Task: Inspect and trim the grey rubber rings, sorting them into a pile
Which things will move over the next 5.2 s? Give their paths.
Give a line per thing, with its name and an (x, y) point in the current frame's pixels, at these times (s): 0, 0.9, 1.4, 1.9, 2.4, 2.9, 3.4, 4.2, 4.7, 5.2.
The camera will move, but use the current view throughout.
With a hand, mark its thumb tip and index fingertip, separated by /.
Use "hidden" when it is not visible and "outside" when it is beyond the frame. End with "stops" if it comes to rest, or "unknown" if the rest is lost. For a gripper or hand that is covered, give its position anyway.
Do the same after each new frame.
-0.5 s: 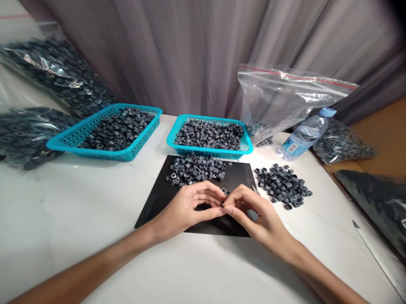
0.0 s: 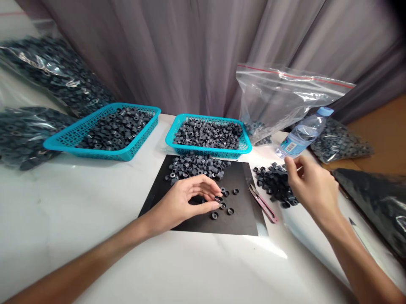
left hand: (222, 207)/(220, 196) (206, 206)/(213, 204) (222, 218)/(230, 202) (226, 227)/(223, 182) (238, 226)/(234, 185) (233, 194)/(232, 190) (251, 129)/(242, 139) (270, 87)/(269, 90) (281, 99)/(281, 95) (298, 62)/(280, 75)
right hand: (284, 162)/(289, 173) (229, 196)/(218, 189) (232, 196)/(229, 193) (226, 206)/(220, 197) (253, 174)/(247, 177) (245, 178)/(241, 182) (238, 179)/(235, 186) (238, 176)/(237, 186) (238, 177)/(238, 187) (235, 185)/(234, 190)

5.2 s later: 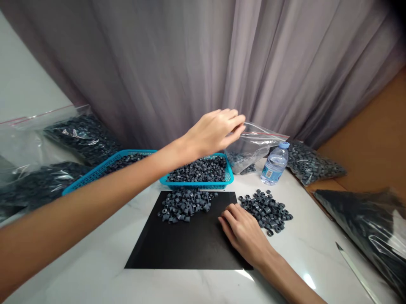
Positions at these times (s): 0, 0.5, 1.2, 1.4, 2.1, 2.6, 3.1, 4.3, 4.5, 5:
handful of grey rubber rings: hidden hidden hidden (186, 195) (170, 191) (160, 200) (171, 209) (192, 242) (194, 236) (197, 235)
left hand: (240, 132)/(237, 135) (196, 207)/(195, 197) (192, 190)/(192, 197) (193, 191)/(191, 196) (174, 182)/(178, 189) (163, 187)/(162, 191) (173, 200)/(171, 202) (202, 222)/(206, 223) (200, 220)/(206, 220) (202, 222)/(211, 226)
right hand: (222, 218)/(222, 223) (217, 225)/(220, 231) (219, 224)/(221, 230) (219, 225)/(221, 230) (219, 225)/(221, 230) (219, 227)/(221, 231) (175, 244)/(175, 221) (200, 235)/(196, 234) (197, 241)/(195, 238) (189, 247)/(185, 245)

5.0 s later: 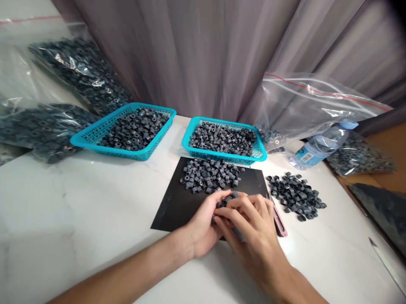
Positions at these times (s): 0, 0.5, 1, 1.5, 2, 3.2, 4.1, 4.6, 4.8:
left hand: (231, 192)/(242, 197) (229, 194)/(242, 194) (230, 196)/(245, 199) (241, 195)/(248, 199) (234, 194)/(244, 195) (233, 187)/(239, 191) (230, 190)/(240, 190) (232, 194)/(243, 193) (231, 195)/(244, 194)
right hand: (223, 216)/(216, 213) (246, 196)/(237, 189) (242, 207)/(234, 197) (246, 200)/(243, 195) (250, 193)/(247, 190) (223, 245)/(215, 241) (239, 219)/(226, 209) (242, 216)/(234, 215) (244, 213)/(236, 212)

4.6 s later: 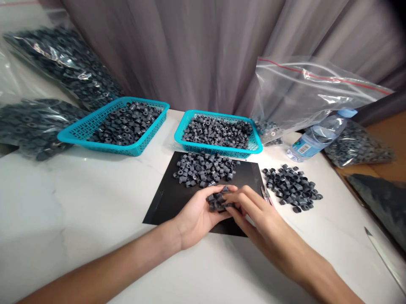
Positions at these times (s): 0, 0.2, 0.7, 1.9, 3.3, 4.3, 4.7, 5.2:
handful of grey rubber rings: (218, 202) (219, 202) (220, 202) (221, 207) (223, 204) (221, 201) (222, 203) (226, 213)
left hand: (224, 188)/(235, 187) (223, 189)/(236, 187) (222, 185)/(232, 186) (234, 184)/(239, 199) (233, 186)/(241, 193) (227, 182)/(238, 192) (227, 180)/(243, 196) (230, 184)/(249, 199)
right hand: (232, 210)/(224, 209) (235, 207)/(227, 206) (235, 206)/(223, 192) (242, 185)/(241, 192) (246, 186)/(244, 191) (243, 196)/(237, 199) (239, 203)/(233, 199) (230, 206)/(227, 201)

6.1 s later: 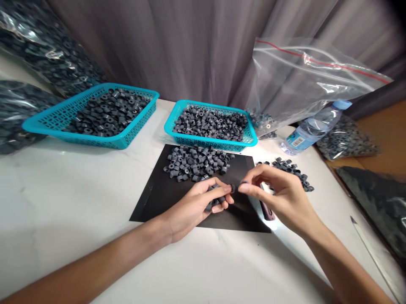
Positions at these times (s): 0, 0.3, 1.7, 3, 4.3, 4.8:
handful of grey rubber rings: (216, 200) (216, 200) (222, 212) (221, 207) (213, 203) (208, 206)
left hand: (233, 186)/(232, 195) (229, 185)/(233, 192) (223, 177)/(240, 197) (233, 191)/(241, 195) (221, 180)/(228, 192) (222, 181)/(229, 194)
right hand: (243, 185)/(245, 186) (240, 188)/(238, 186) (222, 206)/(218, 205) (233, 183)/(231, 188) (239, 199)/(217, 192) (238, 200)/(219, 198)

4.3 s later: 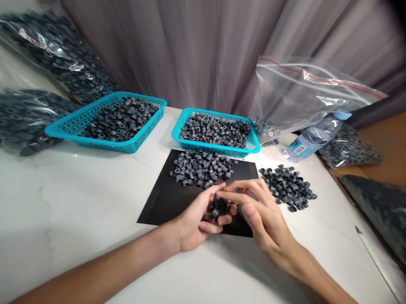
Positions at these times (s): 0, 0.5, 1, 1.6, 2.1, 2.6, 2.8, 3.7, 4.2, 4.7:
left hand: (226, 185)/(232, 197) (226, 186)/(234, 199) (227, 185)/(236, 204) (229, 184)/(228, 207) (231, 172)/(212, 190) (308, 63)/(298, 67) (300, 90)/(297, 87) (343, 43)/(316, 64) (197, 178)/(195, 164) (200, 184)/(206, 177)
right hand: (244, 204)/(222, 196) (242, 205)/(224, 202) (252, 187)/(239, 187) (239, 190)/(232, 196) (226, 190)/(225, 201) (219, 192)/(216, 191) (218, 191)/(216, 191) (222, 191)/(219, 191) (224, 193)/(219, 185) (214, 200)/(207, 188)

